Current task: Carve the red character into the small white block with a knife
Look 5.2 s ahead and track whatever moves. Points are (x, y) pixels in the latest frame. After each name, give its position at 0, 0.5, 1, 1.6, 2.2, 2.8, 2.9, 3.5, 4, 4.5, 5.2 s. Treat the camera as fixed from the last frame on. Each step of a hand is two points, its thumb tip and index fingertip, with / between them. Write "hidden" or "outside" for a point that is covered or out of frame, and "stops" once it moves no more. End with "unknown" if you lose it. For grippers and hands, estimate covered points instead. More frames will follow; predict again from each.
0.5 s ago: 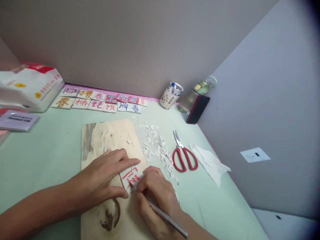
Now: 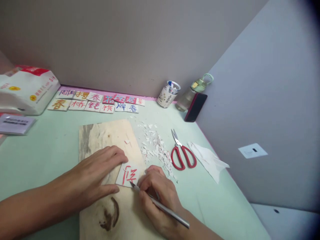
silver craft knife: (161, 206) (160, 211) (156, 216) (161, 213) (162, 213) (158, 215) (159, 214) (155, 216) (155, 216) (158, 215) (166, 203)
left hand: (114, 181)/(128, 165) (117, 187)/(132, 163) (118, 188)/(131, 162) (118, 190)/(130, 162) (118, 190)/(130, 161) (119, 190)/(130, 161) (120, 190)/(130, 161) (119, 191)/(130, 162) (119, 190)/(130, 162) (119, 190)/(130, 162) (121, 191)/(130, 162)
right hand: (145, 191)/(144, 198) (142, 193)/(144, 199) (142, 198)/(142, 203) (144, 194)/(146, 202) (145, 193)/(145, 202) (143, 196)/(144, 203) (144, 195)/(146, 202) (144, 200)/(144, 207) (144, 199)/(145, 207) (148, 197)/(147, 205) (155, 182)/(153, 189)

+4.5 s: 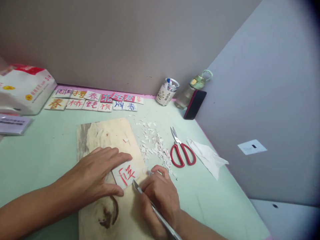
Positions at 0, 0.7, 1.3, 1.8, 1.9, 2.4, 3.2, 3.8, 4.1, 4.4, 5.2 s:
silver craft knife: (157, 212) (165, 200) (157, 172) (162, 166) (165, 171) (167, 172) (173, 172) (168, 174) (172, 178) (169, 181) (161, 208)
left hand: (118, 189)/(129, 160) (120, 189)/(129, 161) (122, 196)/(128, 164) (114, 198)/(129, 160) (113, 194)/(127, 161) (108, 180)/(127, 164) (125, 188)/(133, 161) (129, 184)/(137, 162) (129, 182)/(136, 163) stops
right hand: (147, 195)/(146, 203) (154, 180)/(152, 187) (156, 167)/(151, 157) (154, 175)/(152, 162) (156, 171)/(153, 164) (164, 170)/(156, 163) (160, 172)/(154, 156) (155, 175)/(158, 174) (159, 179)/(161, 178) (157, 182)/(158, 183) (156, 209)/(142, 200)

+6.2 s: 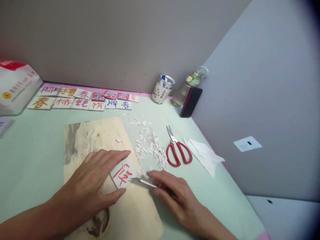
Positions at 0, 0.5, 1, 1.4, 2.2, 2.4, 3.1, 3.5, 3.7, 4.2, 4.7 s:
silver craft knife: (154, 187) (144, 186) (143, 183) (141, 183) (140, 180) (140, 180) (141, 179) (140, 178) (140, 177) (142, 177) (140, 185)
right hand: (157, 188)/(146, 179) (152, 192)/(141, 182) (152, 189)/(140, 181) (151, 191)/(140, 180) (152, 185)/(142, 178) (153, 185)/(142, 178) (152, 186)/(143, 178) (153, 181)/(143, 179) (153, 180)/(148, 186) (147, 175)/(140, 183) (155, 191)/(144, 181)

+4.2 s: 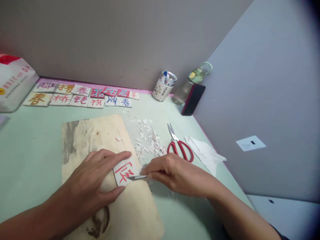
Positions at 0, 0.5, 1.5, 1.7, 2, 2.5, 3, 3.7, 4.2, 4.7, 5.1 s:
silver craft knife: (143, 177) (141, 185) (141, 180) (140, 180) (140, 180) (142, 184) (142, 184) (141, 184) (140, 183) stops
right hand: (148, 176)/(141, 183) (156, 191)/(145, 181) (151, 186)/(142, 181) (151, 187)/(143, 181) (152, 190)/(143, 179) (156, 192)/(145, 184) (156, 193)/(145, 183) (158, 196)/(144, 182) (157, 198)/(144, 182) (153, 194)/(142, 181) (152, 191)/(140, 180)

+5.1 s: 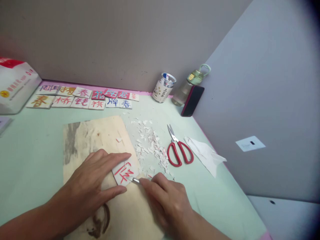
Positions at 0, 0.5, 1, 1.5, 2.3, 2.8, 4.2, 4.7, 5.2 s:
silver craft knife: (138, 181) (145, 183) (143, 183) (143, 182) (144, 183) (135, 176) (138, 178) stops
right hand: (152, 191)/(140, 181) (145, 190)/(129, 178) (143, 193)/(129, 179) (144, 193)/(128, 180) (144, 192)/(131, 181) (152, 187)/(138, 176) (148, 185)/(143, 183) (147, 188)/(141, 182) (150, 187)/(142, 181)

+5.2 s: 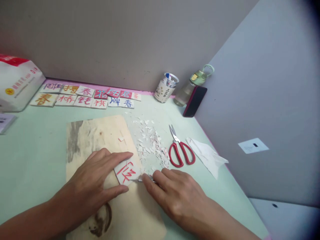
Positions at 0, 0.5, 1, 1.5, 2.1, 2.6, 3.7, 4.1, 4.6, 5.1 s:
silver craft knife: (140, 179) (139, 178) (139, 178) (140, 180) (139, 183) (137, 182) (139, 181) (155, 183) (142, 182) (141, 181)
right hand: (152, 187)/(144, 181) (149, 186)/(145, 183) (148, 185)/(145, 183) (153, 191)/(144, 182) (156, 198)/(143, 184) (153, 198)/(140, 183) (152, 196)/(141, 183) (159, 189)/(149, 178) (156, 193)/(144, 184) (154, 189)/(144, 182)

